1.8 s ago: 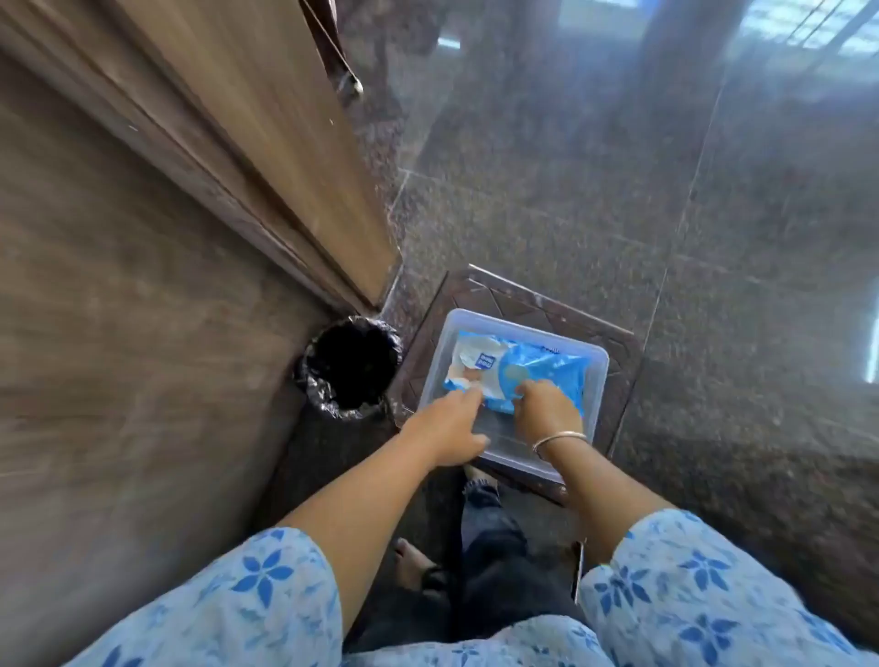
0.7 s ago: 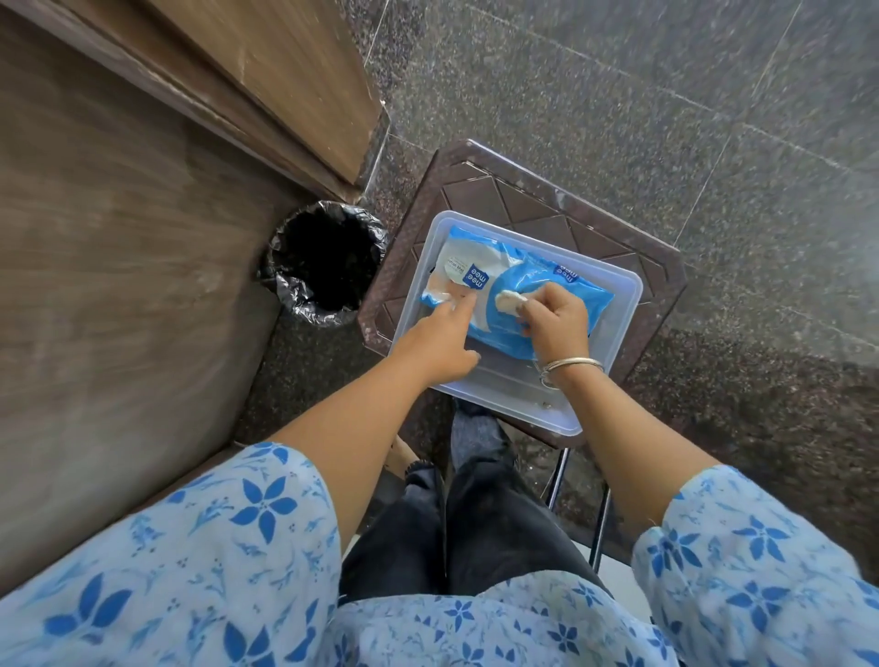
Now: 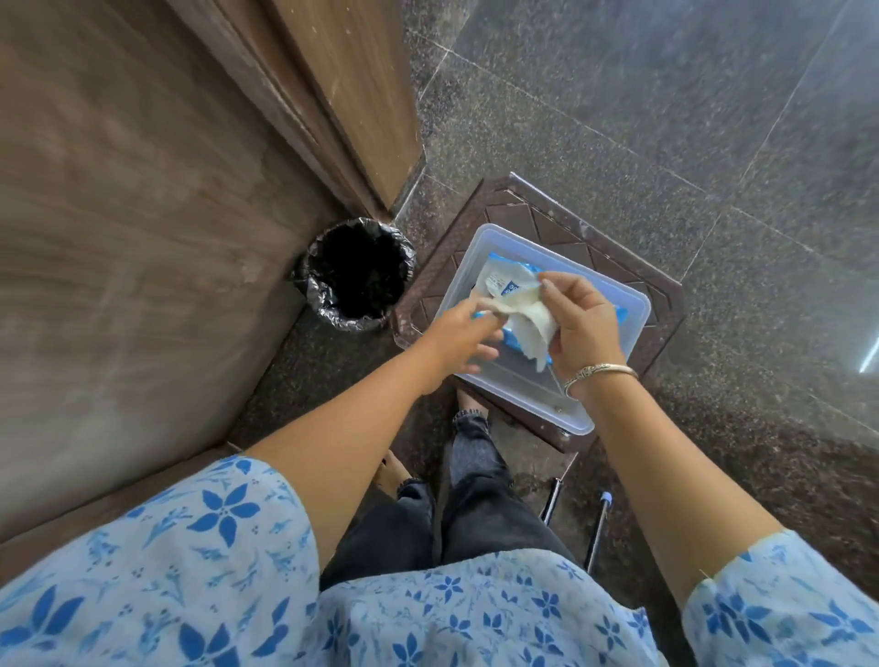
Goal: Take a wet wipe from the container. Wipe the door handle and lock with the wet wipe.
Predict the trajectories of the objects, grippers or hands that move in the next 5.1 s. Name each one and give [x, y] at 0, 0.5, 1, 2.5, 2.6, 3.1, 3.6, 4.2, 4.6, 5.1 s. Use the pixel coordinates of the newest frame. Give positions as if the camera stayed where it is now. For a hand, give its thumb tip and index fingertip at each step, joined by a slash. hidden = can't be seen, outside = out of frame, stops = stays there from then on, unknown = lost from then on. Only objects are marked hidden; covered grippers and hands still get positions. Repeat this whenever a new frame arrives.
white wet wipe: [529, 320] [278, 418] outside outside outside outside outside hidden hidden hidden
left hand: [505, 313]/[506, 310] [256, 386]/[245, 363] outside unknown
right hand: [539, 287]/[540, 282] [280, 401]/[255, 376] outside outside outside outside unknown

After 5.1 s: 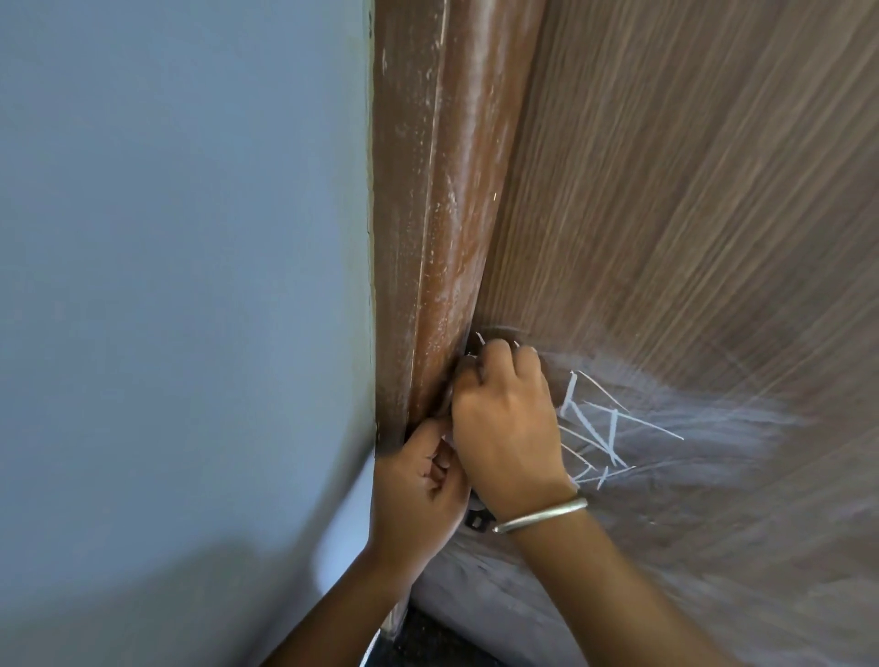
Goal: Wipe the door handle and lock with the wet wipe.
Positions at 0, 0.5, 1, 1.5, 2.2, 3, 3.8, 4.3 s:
white wet wipe: [483, 371] [495, 376] [506, 380] [521, 392] [512, 422] [570, 452] [510, 432] [510, 430]
left hand: [468, 441]/[479, 438] [459, 449]/[474, 428] [456, 449]/[474, 422] [460, 454]/[473, 427] [461, 454]/[475, 427] [458, 458]/[469, 432] [459, 463]/[464, 442] [460, 468]/[467, 448]
right hand: [493, 394]/[481, 403] [509, 399]/[496, 402] [533, 405]/[525, 384] [529, 414]/[520, 387] [516, 427]/[501, 428] [580, 469]/[580, 455] [482, 465]/[479, 478] [477, 455]/[482, 452]

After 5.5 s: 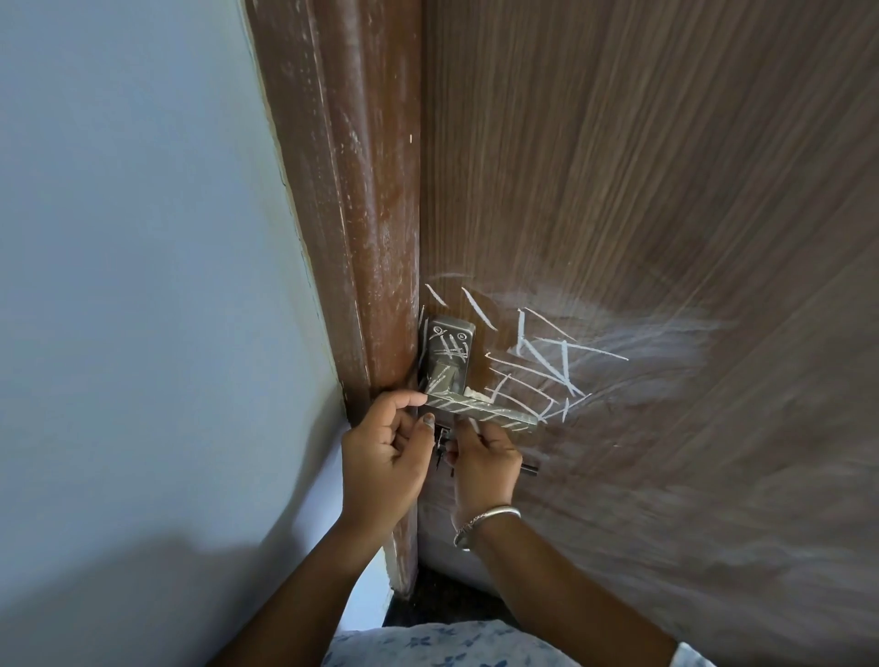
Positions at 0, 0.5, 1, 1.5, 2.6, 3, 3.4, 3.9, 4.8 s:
white wet wipe: [478, 396] [451, 399] [423, 402] [419, 402] [422, 381] [421, 379] [423, 361] [419, 358] [423, 342]
left hand: [427, 419]/[431, 399] [412, 424]/[415, 416] [406, 427]/[413, 420] [429, 442]/[423, 410] [422, 401]/[424, 373] [416, 397]/[431, 374] [415, 371]/[448, 352] [433, 379]/[474, 380] [429, 344]/[451, 340]
right hand: [455, 426]/[457, 448] [433, 419]/[432, 419] [426, 418]/[428, 421] [423, 418]/[407, 425] [424, 482]/[409, 475] [416, 497]/[409, 480] [427, 472]/[420, 434] [436, 450]/[433, 389] [434, 370]/[421, 354]

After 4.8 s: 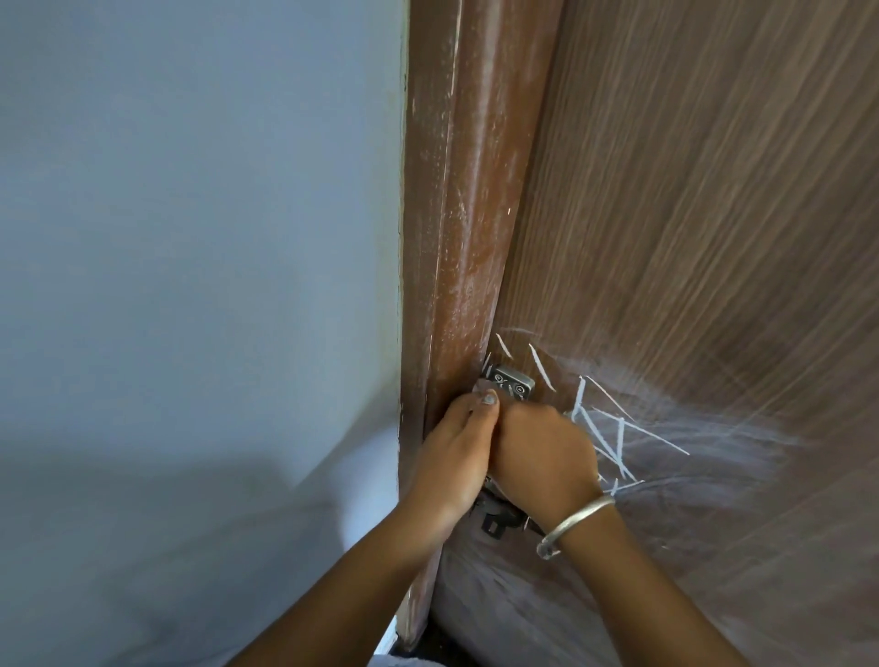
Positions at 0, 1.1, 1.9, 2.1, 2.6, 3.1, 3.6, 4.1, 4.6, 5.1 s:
white wet wipe: [482, 386] [485, 366] [474, 412] [472, 414] [494, 351] [485, 380] [476, 407] [483, 485] [530, 492] [501, 374]
left hand: [488, 389]/[509, 390] [512, 363]/[516, 353] [475, 396]/[483, 416] [453, 410]/[484, 409] [474, 342]/[517, 343] [462, 378]/[497, 381] [459, 405]/[505, 419] [474, 483]/[491, 483] [519, 497]/[536, 495] [470, 461]/[475, 440]
right hand: [487, 415]/[478, 397] [492, 428]/[502, 369] [483, 458]/[505, 387] [492, 470]/[512, 397] [497, 472]/[519, 404] [507, 469]/[529, 398] [495, 469]/[514, 402] [510, 493]/[526, 435] [515, 511]/[505, 462] [503, 397]/[495, 372]

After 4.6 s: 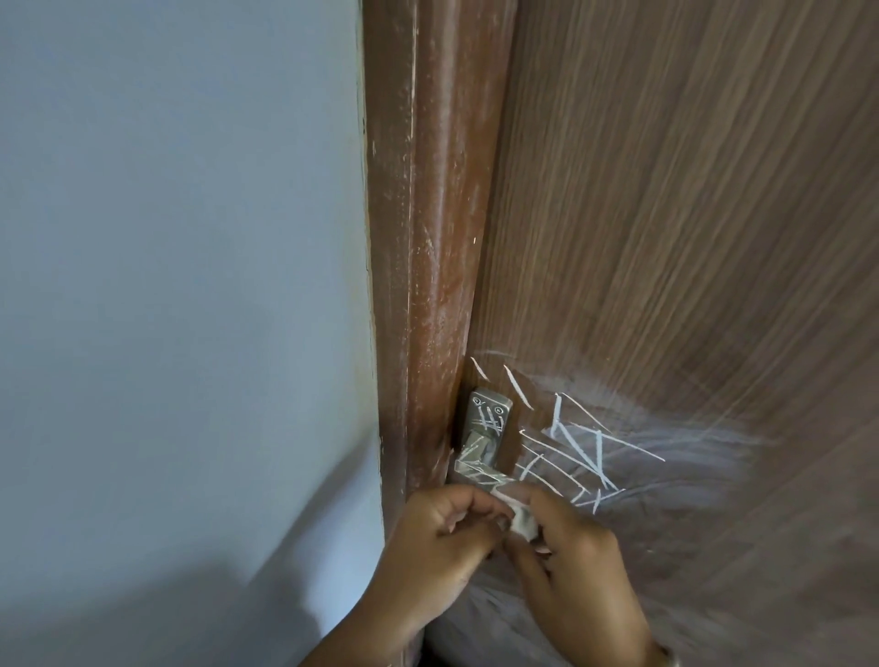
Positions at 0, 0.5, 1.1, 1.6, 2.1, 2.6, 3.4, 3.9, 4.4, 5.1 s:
white wet wipe: [519, 517] [479, 397] [471, 398] [474, 397] [478, 396] [483, 398] [480, 410] [478, 411] [483, 428] [459, 414]
left hand: [508, 524]/[525, 520] [455, 489]/[459, 466] [444, 487]/[456, 477] stops
right hand: [505, 539]/[491, 488] [483, 421]/[472, 395] [486, 420]/[476, 418] [495, 420]/[480, 423] [501, 415]/[483, 414] [508, 422]/[488, 419] [506, 445]/[489, 446] [501, 446]/[487, 448] [511, 482]/[493, 480] [464, 484]/[453, 481]

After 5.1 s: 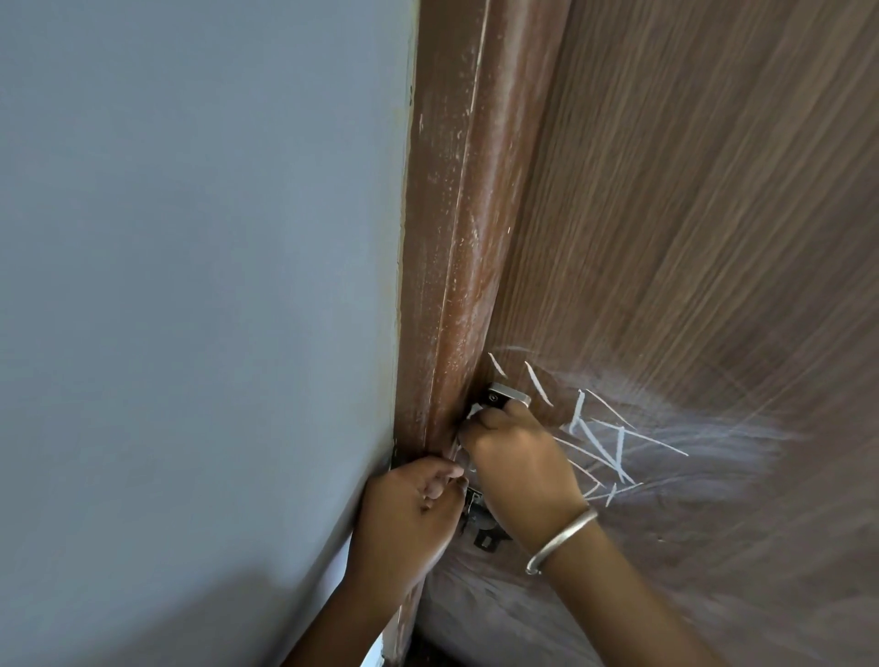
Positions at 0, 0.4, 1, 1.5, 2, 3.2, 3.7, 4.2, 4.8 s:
white wet wipe: [475, 411] [522, 437] [614, 488] [508, 497] [513, 457] [467, 446] [509, 454] [475, 463] [480, 470]
left hand: [460, 487]/[475, 480] [466, 487]/[476, 469] [464, 489]/[478, 485] [493, 560]/[490, 537] [501, 567]/[494, 542] [449, 520]/[454, 514] [459, 546]/[462, 518] [449, 551]/[453, 524] [447, 550]/[449, 526]
right hand: [482, 484]/[473, 482] [524, 440]/[496, 433] [634, 504]/[626, 504] [493, 513]/[512, 506] [487, 492]/[502, 473] [463, 464]/[474, 468] [488, 480]/[509, 483] [475, 473]/[492, 479] [475, 473]/[493, 481]

